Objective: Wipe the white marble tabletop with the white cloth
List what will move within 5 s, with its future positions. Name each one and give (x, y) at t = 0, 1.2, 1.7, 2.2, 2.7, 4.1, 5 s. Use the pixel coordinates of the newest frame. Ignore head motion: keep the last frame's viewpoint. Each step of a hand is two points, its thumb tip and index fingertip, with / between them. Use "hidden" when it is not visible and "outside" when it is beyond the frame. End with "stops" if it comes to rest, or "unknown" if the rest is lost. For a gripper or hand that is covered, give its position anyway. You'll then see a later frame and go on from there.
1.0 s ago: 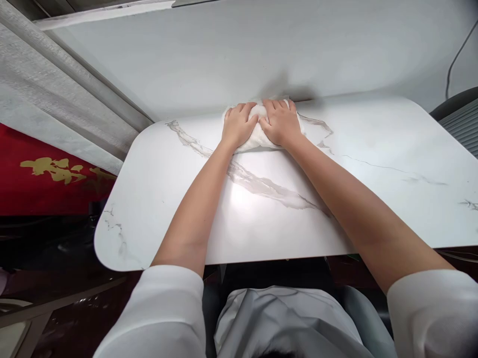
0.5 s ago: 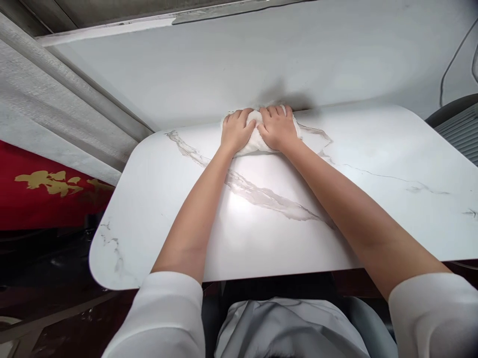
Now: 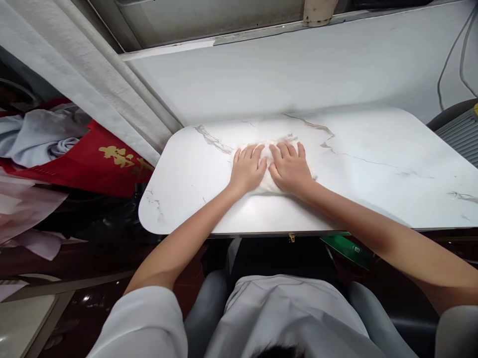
white cloth: (268, 170) (245, 139) (244, 130) (243, 142) (240, 195) (216, 138) (201, 150)
left hand: (262, 158)/(264, 147) (239, 131)/(242, 122) (237, 120)/(239, 114) (237, 135)/(239, 126) (229, 186)/(231, 170) (210, 128)/(212, 121) (196, 142)/(199, 133)
right hand: (273, 162)/(270, 147) (247, 130)/(243, 125) (245, 118)/(242, 115) (245, 137)/(243, 128) (237, 192)/(236, 171) (220, 123)/(224, 123) (206, 145)/(211, 135)

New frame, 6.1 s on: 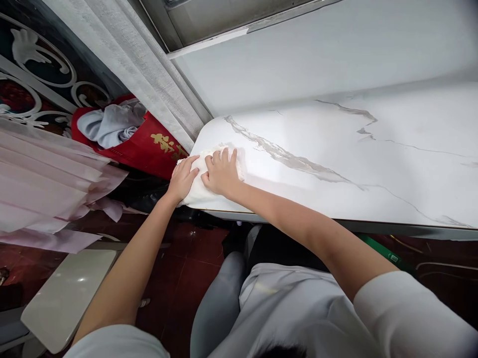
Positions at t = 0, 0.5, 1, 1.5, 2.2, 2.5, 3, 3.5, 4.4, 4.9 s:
white cloth: (207, 179) (230, 140) (237, 126) (242, 146) (271, 186) (280, 147) (290, 120) (293, 121) (338, 197) (345, 155)
left hand: (197, 169)/(201, 157) (223, 133)/(225, 124) (234, 117)/(237, 110) (236, 138)/(238, 129) (265, 177)/(266, 161) (275, 136)/(276, 126) (286, 109)/(289, 102) (289, 112)/(290, 104) (336, 189)/(331, 167) (341, 143)/(337, 128)
right hand: (205, 171)/(211, 158) (233, 129)/(232, 124) (241, 114)/(243, 112) (243, 139)/(246, 131) (273, 183)/(269, 163) (283, 138)/(279, 128) (294, 108)/(291, 103) (299, 111)/(294, 105) (344, 193)/(338, 169) (348, 144)/(341, 130)

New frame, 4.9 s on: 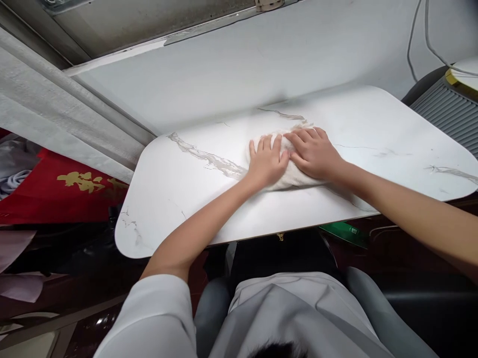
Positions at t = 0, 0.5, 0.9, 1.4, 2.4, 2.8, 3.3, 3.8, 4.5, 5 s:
white cloth: (291, 161) (282, 124) (281, 121) (286, 125) (355, 198) (344, 148) (334, 110) (336, 103) (373, 126) (422, 184)
left hand: (284, 151)/(279, 136) (276, 112)/(277, 104) (276, 107)/(276, 100) (280, 116)/(279, 107) (362, 196)/(349, 167) (343, 138)/(340, 123) (331, 101)/(329, 91) (332, 92)/(330, 84) (369, 123)/(363, 108) (427, 181)/(413, 154)
right hand: (289, 151)/(283, 138) (283, 110)/(278, 104) (281, 104)/(278, 100) (288, 115)/(281, 107) (362, 192)/(349, 163) (349, 135)/(338, 125) (340, 102)/(334, 94) (342, 91)/(336, 85) (380, 121)/(370, 108) (437, 179)/(423, 150)

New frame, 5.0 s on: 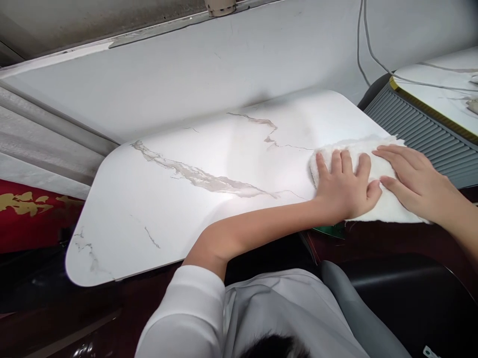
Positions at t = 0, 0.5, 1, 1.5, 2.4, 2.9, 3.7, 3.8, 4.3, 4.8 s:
white cloth: (370, 182) (383, 181) (351, 122) (325, 102) (323, 137) (315, 192) (279, 129) (276, 123) (271, 115) (272, 155)
left hand: (372, 180)/(362, 155) (389, 179)/(381, 155) (351, 114)/(348, 103) (329, 89)/(323, 83) (322, 130)/(319, 116) (320, 192)/(311, 167) (277, 117)/(277, 111) (273, 110)/(273, 106) (264, 98)/(267, 98) (268, 145)/(266, 133)
right hand: (381, 177)/(369, 151) (393, 170)/(381, 143) (355, 113)/(349, 102) (328, 87)/(323, 86) (328, 127)/(324, 114) (322, 184)/(320, 162) (283, 117)/(283, 111) (279, 110)/(280, 106) (274, 101)/(278, 98) (276, 144)/(278, 129)

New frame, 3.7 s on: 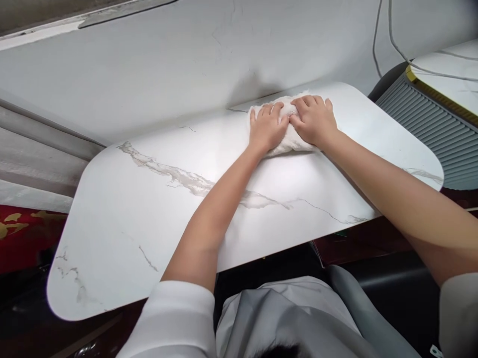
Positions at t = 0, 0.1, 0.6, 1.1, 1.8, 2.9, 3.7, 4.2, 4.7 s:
white cloth: (288, 127) (284, 121) (278, 112) (282, 159) (252, 207) (228, 123) (239, 136) stops
left hand: (285, 114)/(284, 107) (280, 106)/(279, 101) (270, 92)/(271, 92) (277, 146)/(273, 132) (247, 192)/(244, 171) (217, 116)/(218, 107) (229, 130)/(226, 118) stops
right hand: (291, 114)/(290, 107) (287, 106)/(286, 101) (281, 95)/(283, 91) (286, 146)/(286, 128) (254, 189)/(251, 166) outside outside outside outside

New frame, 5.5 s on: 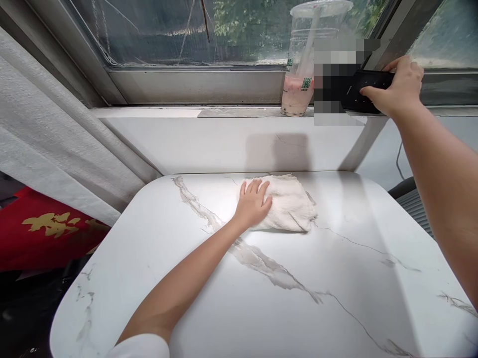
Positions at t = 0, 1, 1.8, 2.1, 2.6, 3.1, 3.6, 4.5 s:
white cloth: (279, 205) (279, 205) (260, 190) (260, 200) (260, 295) (232, 315) (209, 202) (198, 233)
left hand: (269, 195)/(269, 184) (269, 194)/(268, 181) (255, 171)/(257, 168) (255, 183)/(256, 174) (252, 267)/(254, 241) (226, 290)/(230, 258) (207, 186)/(213, 178) (195, 216)/(203, 202)
right hand: (359, 99)/(380, 73) (401, 86)/(405, 61) (266, 170)/(262, 171) (262, 184)/(259, 174) (260, 271)/(255, 238) (232, 294)/(231, 255) (214, 187)/(215, 181) (203, 218)/(206, 198)

